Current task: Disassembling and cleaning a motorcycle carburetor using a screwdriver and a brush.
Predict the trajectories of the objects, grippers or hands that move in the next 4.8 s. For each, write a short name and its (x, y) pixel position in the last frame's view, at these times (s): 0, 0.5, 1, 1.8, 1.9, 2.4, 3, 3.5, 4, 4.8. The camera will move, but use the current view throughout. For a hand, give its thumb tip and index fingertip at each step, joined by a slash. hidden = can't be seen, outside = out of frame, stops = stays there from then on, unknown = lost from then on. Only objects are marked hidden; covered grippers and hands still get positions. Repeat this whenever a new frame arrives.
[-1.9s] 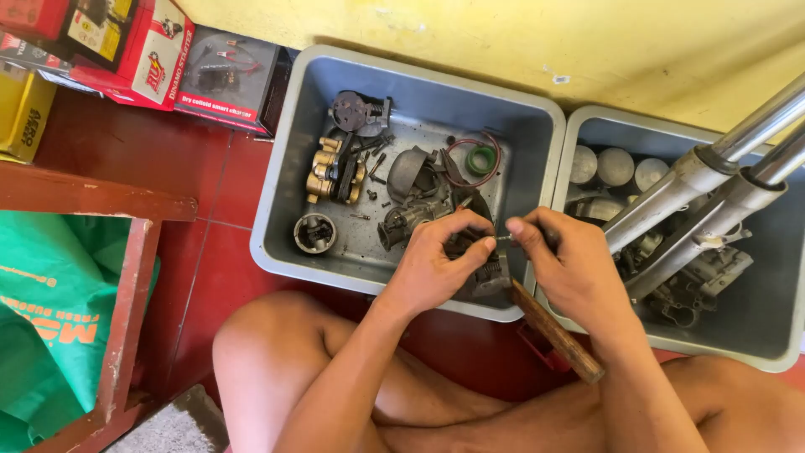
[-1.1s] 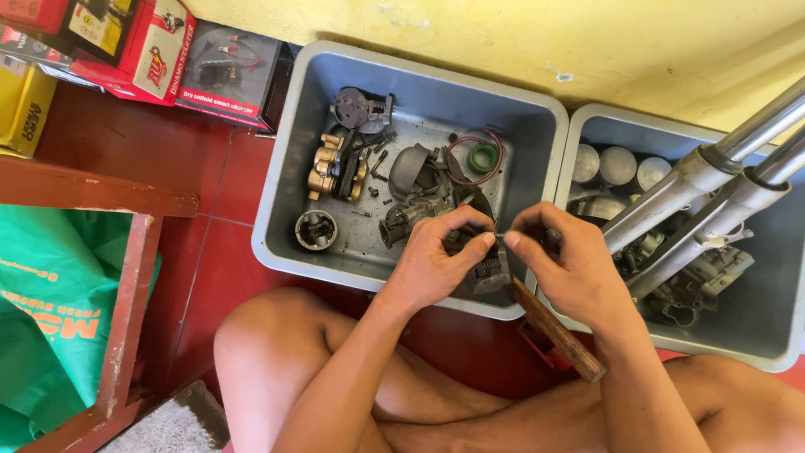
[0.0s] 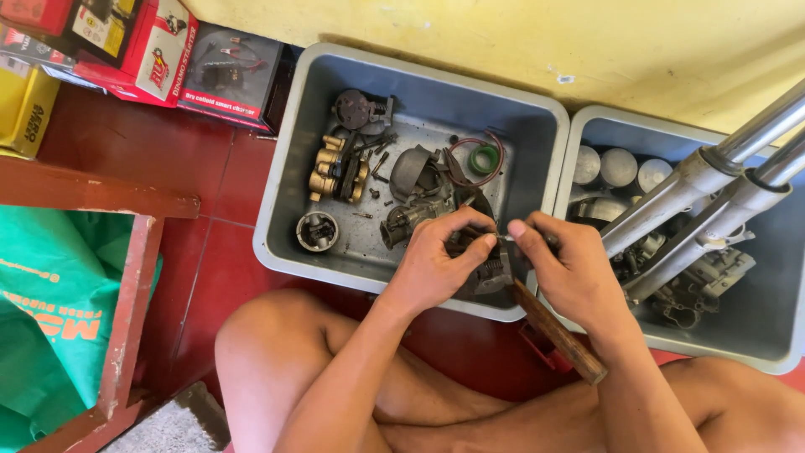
right hand: (521, 224)/(518, 253) (517, 225)/(522, 255) (521, 223)/(519, 250) (509, 229)/(511, 233) (509, 235)/(511, 240) (507, 233)/(513, 239) (510, 230)/(514, 236) (504, 238)/(513, 237) (506, 236)/(515, 239) (517, 221)/(513, 244)

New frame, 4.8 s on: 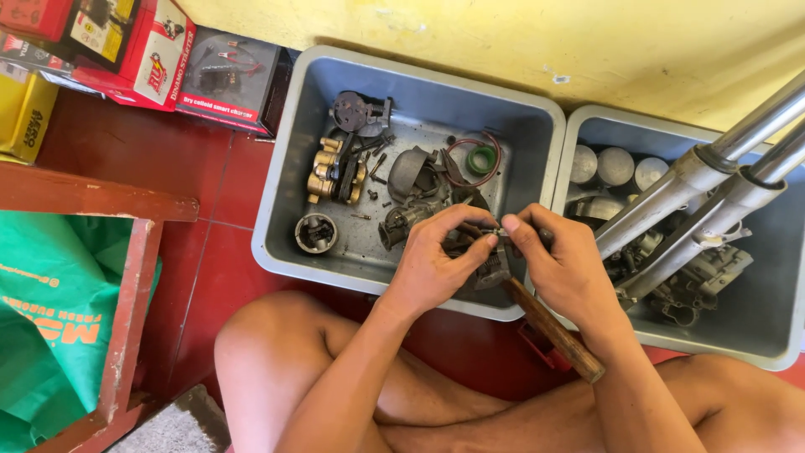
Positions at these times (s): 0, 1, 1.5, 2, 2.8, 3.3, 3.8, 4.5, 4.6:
dark metal carburetor part with spring: (478, 257) (477, 255) (477, 255) (477, 256) (476, 255) (452, 249) (471, 259) outside outside
short metal screwdriver: (538, 235) (538, 232) (539, 233) (538, 233) (535, 232) (533, 240) (542, 245) outside outside
left hand: (492, 237)/(494, 226) (491, 233)/(494, 222) (493, 234)/(497, 223) (494, 236)/(496, 223) (494, 233)/(494, 224) (458, 212)/(462, 217) (487, 235)/(483, 237) outside outside
right hand: (514, 219)/(510, 242) (510, 226)/(508, 229) (508, 230)/(507, 233) (503, 232)/(507, 236) (507, 227)/(504, 237) (512, 254)/(512, 236) (525, 258)/(523, 243) outside outside

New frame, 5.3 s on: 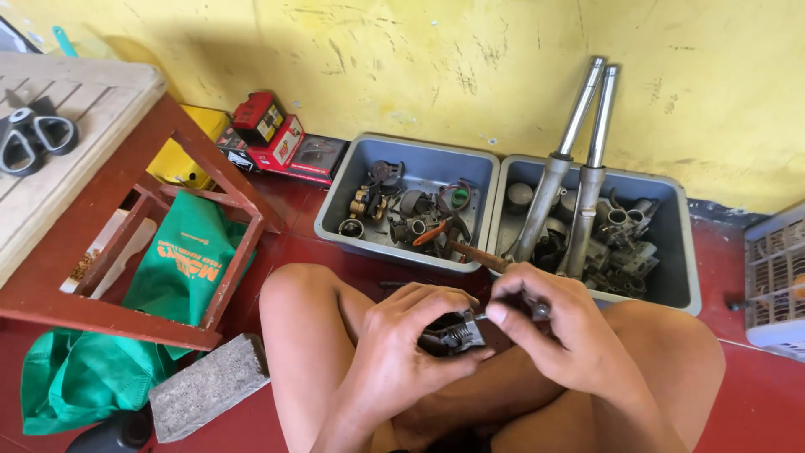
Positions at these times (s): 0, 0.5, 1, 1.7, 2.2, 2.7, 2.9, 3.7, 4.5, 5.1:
dark metal carburetor part with spring: (450, 336) (463, 370) (443, 303) (453, 179) (463, 143) (466, 163) (466, 162) (483, 229) (489, 238) (494, 233)
short metal screwdriver: (518, 310) (558, 343) (526, 277) (538, 176) (542, 151) (540, 166) (540, 167) (535, 256) (541, 268) (542, 266)
left hand: (481, 359)/(467, 310) (498, 397)/(479, 348) (480, 338)/(457, 274) (487, 181)/(483, 157) (497, 148)/(491, 125) (502, 169)/(491, 143) (497, 165)/(485, 136) (444, 153)/(486, 174) (462, 174)/(481, 165) (461, 172)/(485, 158)
right hand: (494, 315)/(500, 308) (535, 350)/(537, 340) (489, 269)/(499, 276) (517, 192)/(516, 174) (522, 168)/(521, 145) (518, 173)/(515, 169) (510, 174)/(515, 178) (505, 262)/(490, 217) (508, 265)/(497, 221) (496, 261)/(504, 208)

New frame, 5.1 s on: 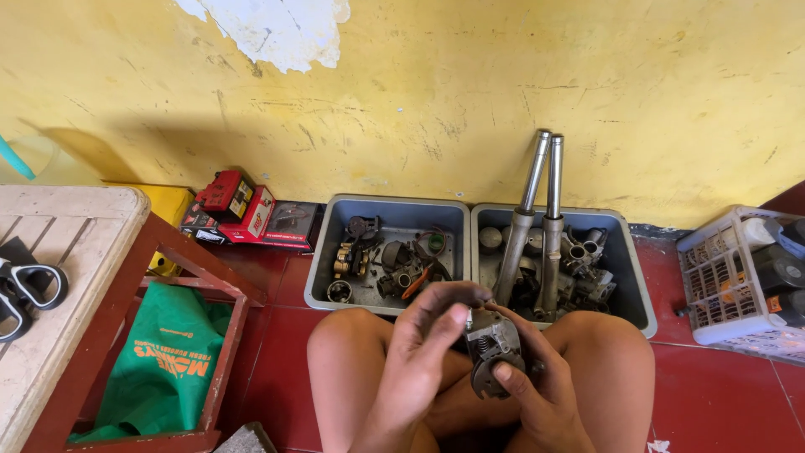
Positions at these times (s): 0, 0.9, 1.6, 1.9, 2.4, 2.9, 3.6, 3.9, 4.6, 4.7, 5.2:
dark metal carburetor part with spring: (494, 350) (489, 348) (486, 348) (484, 351) (488, 353) (487, 352) (485, 355) (485, 354) (469, 328) (456, 332) (466, 348)
short metal screwdriver: (537, 367) (530, 365) (527, 364) (524, 366) (528, 368) (526, 365) (527, 368) (529, 367) (511, 329) (523, 321) (529, 333)
left hand: (462, 312)/(478, 294) (465, 315)/(466, 313) (455, 307)/(472, 314) (453, 309)/(477, 318) (463, 314)/(481, 319) (467, 322)/(470, 315) (456, 316)/(479, 317) (453, 313)/(474, 298) (462, 309)/(465, 290) (458, 315)/(453, 290) (472, 337)/(484, 322)
right hand: (498, 369)/(495, 312) (490, 368)/(488, 313) (492, 366)/(488, 312) (492, 368)/(486, 317) (497, 371)/(486, 319) (497, 367)/(483, 324) (499, 372)/(485, 325) (497, 369)/(486, 321) (485, 346)/(501, 294) (515, 331)/(507, 301) (512, 345)/(505, 323)

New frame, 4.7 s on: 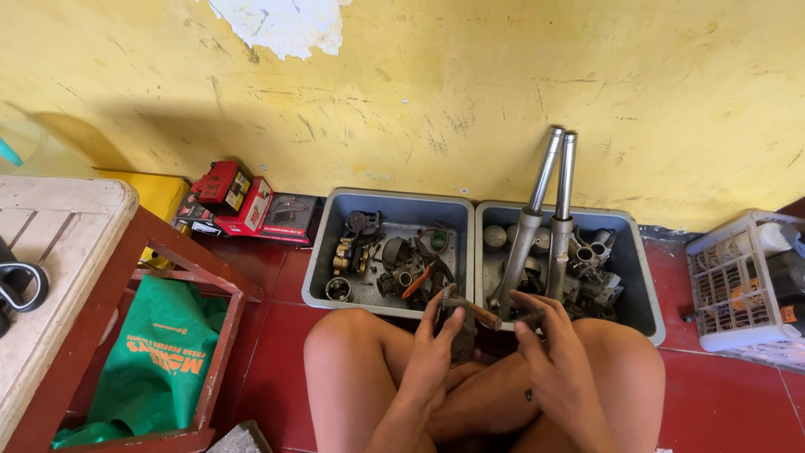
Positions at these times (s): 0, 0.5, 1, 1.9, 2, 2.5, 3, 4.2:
dark metal carburetor part with spring: (458, 330) (469, 350) (479, 380) (475, 409) (477, 415) (492, 384) (489, 381) (493, 402)
short metal screwdriver: (528, 320) (535, 335) (539, 347) (530, 370) (529, 375) (538, 353) (532, 356) (544, 365)
left hand: (460, 313)/(454, 286) (475, 339)/(488, 323) (487, 364)/(501, 355) (478, 373)/(497, 384) (481, 378)/(509, 394) (502, 382)/(510, 358) (505, 380)/(514, 356) (508, 432)/(519, 388)
right hand: (519, 330)/(511, 298) (517, 347)/(510, 324) (521, 350)/(504, 333) (528, 379)/(508, 360) (531, 378)/(511, 364) (523, 361)/(512, 342) (529, 362)/(517, 345) (526, 376)/(511, 352)

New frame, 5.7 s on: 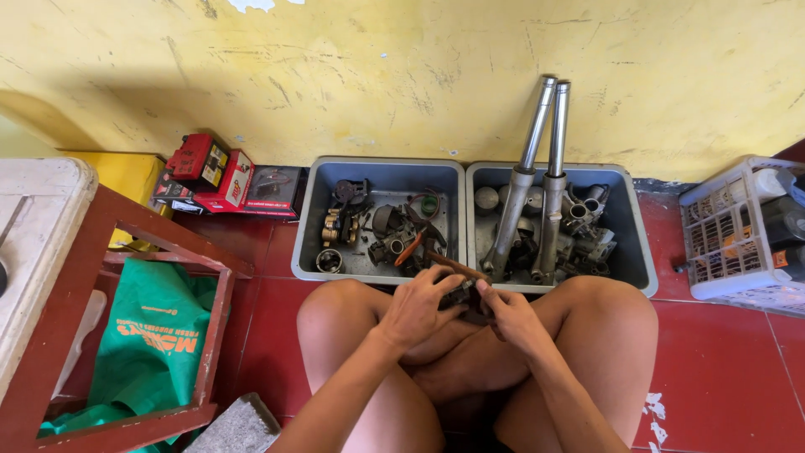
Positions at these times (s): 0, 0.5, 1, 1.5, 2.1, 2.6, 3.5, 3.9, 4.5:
dark metal carburetor part with spring: (455, 294) (455, 289) (441, 314) (459, 385) (467, 405) (472, 405) (460, 319) (454, 314) (453, 291)
short metal screwdriver: (488, 308) (505, 294) (531, 297) (518, 354) (536, 342) (539, 343) (500, 322) (494, 328) (496, 312)
left hand: (461, 306)/(461, 283) (475, 299)/(471, 271) (466, 319)/(456, 295) (463, 372)/(478, 363) (472, 399)/(490, 388) (484, 416)/(501, 395) (468, 335)/(468, 303) (462, 328)/(457, 300) (460, 299)/(460, 277)
right hand: (481, 281)/(489, 316) (493, 285)/(502, 316) (511, 292)/(511, 300) (491, 361)/(481, 354) (507, 383)/(497, 362) (504, 371)/(491, 352) (490, 318)/(493, 340) (488, 319)/(492, 349) (495, 309)/(485, 321)

